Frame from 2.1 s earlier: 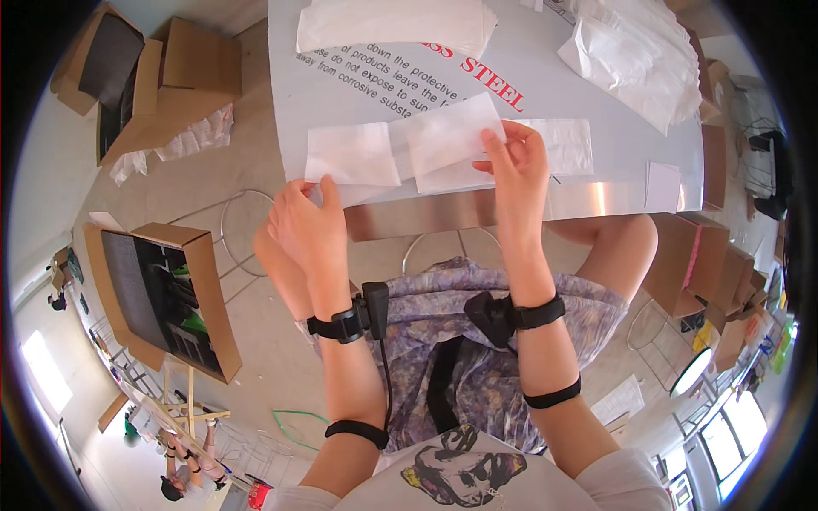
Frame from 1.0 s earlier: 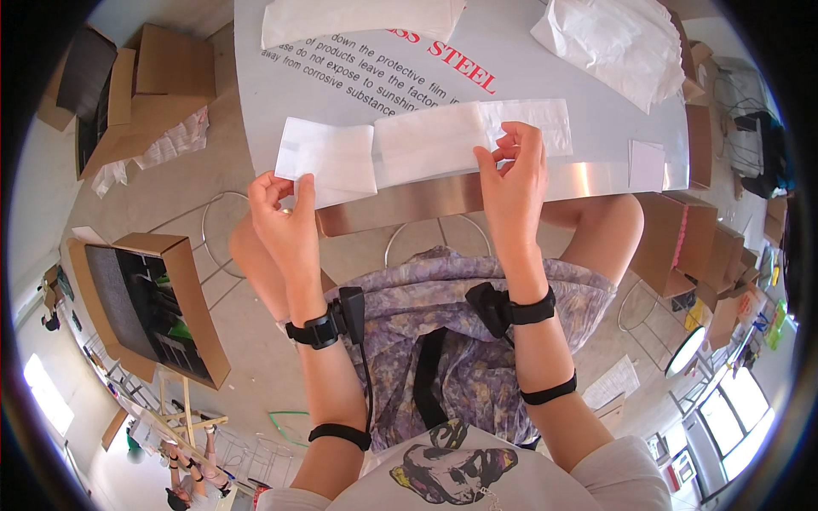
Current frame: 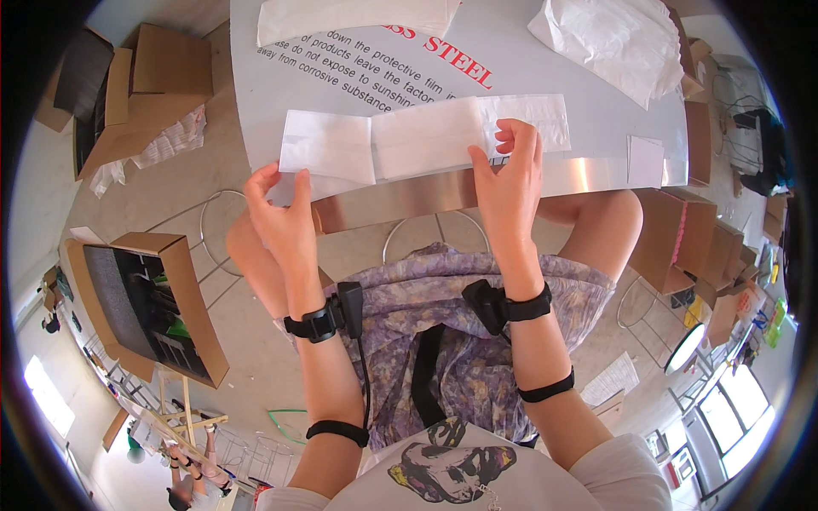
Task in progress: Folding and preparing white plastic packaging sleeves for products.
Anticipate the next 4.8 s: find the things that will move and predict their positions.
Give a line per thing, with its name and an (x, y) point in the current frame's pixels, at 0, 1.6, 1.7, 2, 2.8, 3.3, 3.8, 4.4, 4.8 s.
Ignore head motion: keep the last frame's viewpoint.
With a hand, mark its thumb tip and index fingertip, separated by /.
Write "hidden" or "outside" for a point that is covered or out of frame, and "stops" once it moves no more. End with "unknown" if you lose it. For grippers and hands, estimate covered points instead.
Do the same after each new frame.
white plastic sleeve: (381, 146) (317, 138) (317, 138) (317, 138) (317, 138) (317, 138) (317, 138) (338, 154) (374, 141)
white plastic sleeve: (529, 114) (468, 113) (460, 117) (445, 131) (439, 136) (429, 136) (426, 136) (406, 143) (406, 143)
left hand: (303, 175)/(274, 172) (426, 120)/(413, 96) (419, 116)/(417, 99) (418, 127)/(413, 132) (395, 136)/(386, 135) (396, 142)/(376, 128) (403, 171)/(384, 103) (296, 143)/(264, 130) (381, 166)/(324, 108)
right hand: (477, 153)/(502, 127) (484, 133)/(510, 111) (473, 138)/(498, 113) (456, 160)/(487, 122) (550, 118)/(531, 76) (512, 110)/(499, 73) (514, 108)/(496, 74) (493, 143)/(483, 83) (363, 181)/(384, 123)

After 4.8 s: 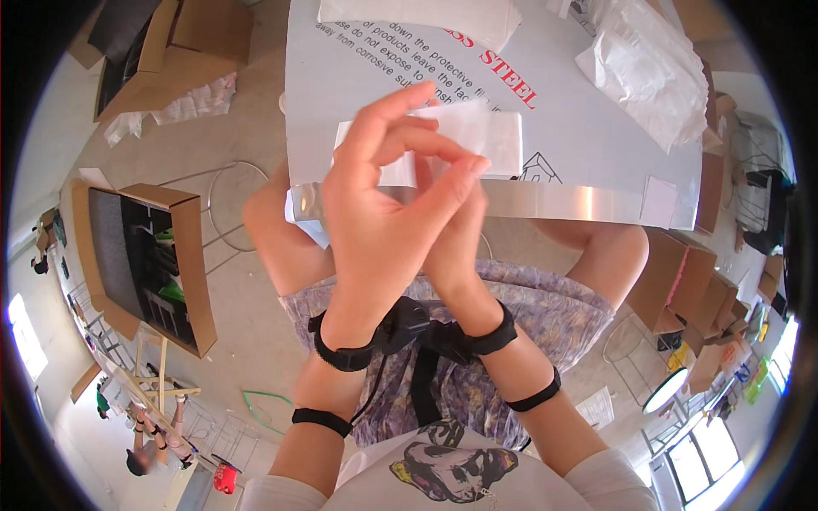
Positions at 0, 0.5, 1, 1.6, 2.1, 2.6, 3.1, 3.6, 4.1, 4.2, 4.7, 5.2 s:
white plastic sleeve: (454, 130) (495, 146) (495, 145) (488, 146) (470, 145) (421, 143) (414, 142) (437, 144) (440, 142) (431, 143) (405, 147) (401, 143)
white plastic sleeve: (501, 143) (571, 149) (563, 147) (558, 150) (575, 152) stops
left hand: (439, 157)/(396, 90) (403, 192)/(386, 137) (391, 178)/(393, 161) (382, 171)/(382, 169) (381, 171)/(380, 169) (384, 169)/(381, 162) (413, 186)/(387, 109) (424, 182)/(430, 90) (421, 178)/(427, 88) (416, 171)/(410, 87) (333, 158)/(313, 162) (345, 141)/(314, 132)
right hand: (405, 171)/(436, 120) (595, 146)/(570, 122) (587, 148)/(564, 123) (581, 152)/(571, 132) (586, 163)/(613, 149) (435, 99)/(457, 64) (463, 118)/(482, 74) (502, 182)/(511, 93) (506, 180)/(515, 94) (494, 173)/(508, 90) (423, 109)/(441, 73) (420, 109)/(440, 73)

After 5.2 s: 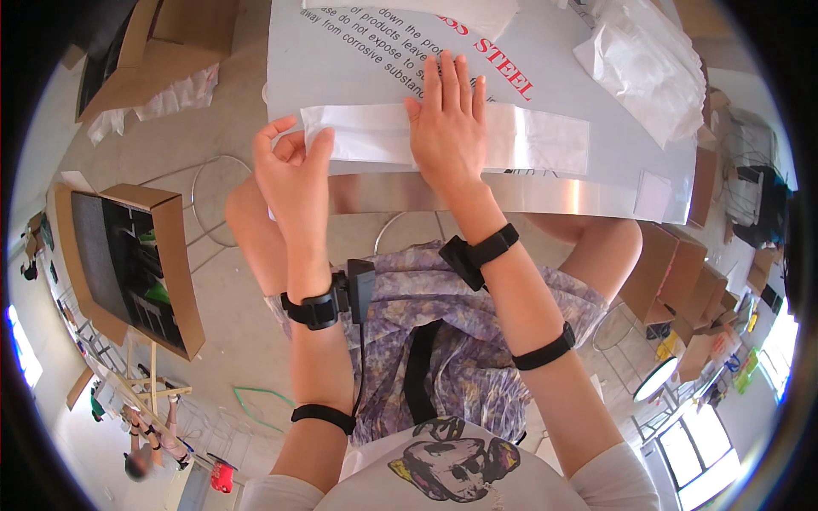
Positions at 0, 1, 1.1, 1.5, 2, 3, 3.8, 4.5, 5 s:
white plastic sleeve: (394, 134) (458, 136) (457, 135) (460, 135) (462, 136) (447, 132) (466, 134) stops
left hand: (335, 133)/(301, 124) (412, 144)/(372, 113) (417, 142)/(374, 111) (420, 142)/(375, 111) (420, 143)/(373, 112) (454, 157)/(421, 103) (431, 159)/(420, 111) (435, 161)/(422, 114) (434, 159)/(409, 108)
right hand: (412, 99)/(434, 62) (501, 136)/(534, 104) (502, 137)/(535, 104) (506, 141)/(540, 103) (506, 142)/(544, 102) (523, 110)/(487, 89) (528, 141)/(534, 134) (500, 148)/(511, 147) (507, 147)/(513, 150)

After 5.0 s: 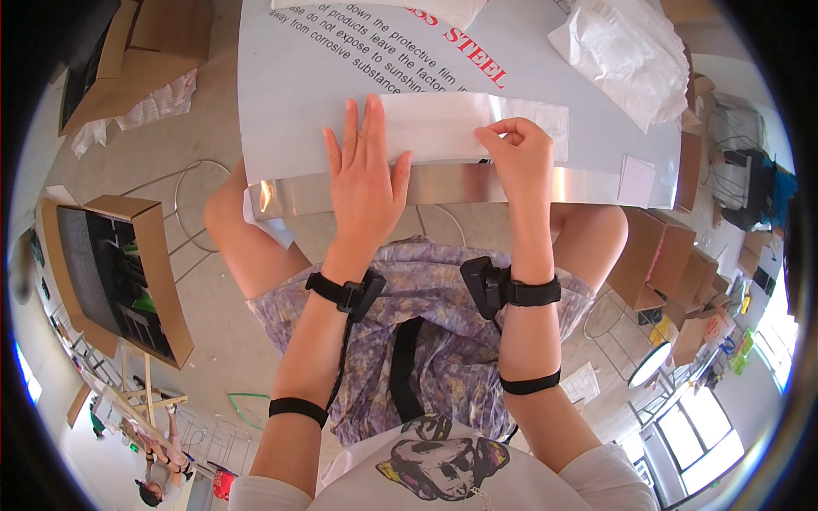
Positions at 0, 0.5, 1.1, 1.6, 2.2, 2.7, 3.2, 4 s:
white plastic sleeve: (381, 5) (381, 5) (381, 5) (381, 5) (381, 5) (381, 5) outside outside
left hand: (406, 153)/(378, 102) (407, 155)/(396, 108) (405, 151)/(391, 106) (408, 152)/(402, 107) (409, 147)/(387, 100) (405, 34)/(402, 15) (422, 2)/outside outside
right hand: (482, 136)/(488, 139) (481, 138)/(487, 141) (481, 138)/(487, 141) (483, 139)/(500, 127) (511, 98)/(481, 79) (539, 130)/(497, 118) (521, 137)/(485, 132) (500, 128)/(464, 127)

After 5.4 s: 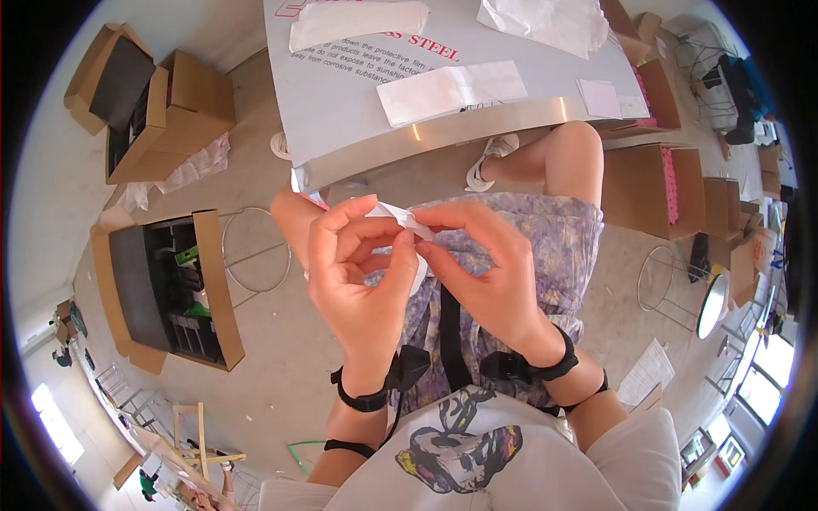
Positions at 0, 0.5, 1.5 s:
white plastic sleeve: (406, 236) (415, 229) (392, 114)
left hand: (405, 235)/(365, 199) (406, 225)/(371, 178) (309, 143)/(298, 139)
right hand: (430, 244)/(424, 214) (444, 198)/(435, 194) (462, 92)/(474, 90)

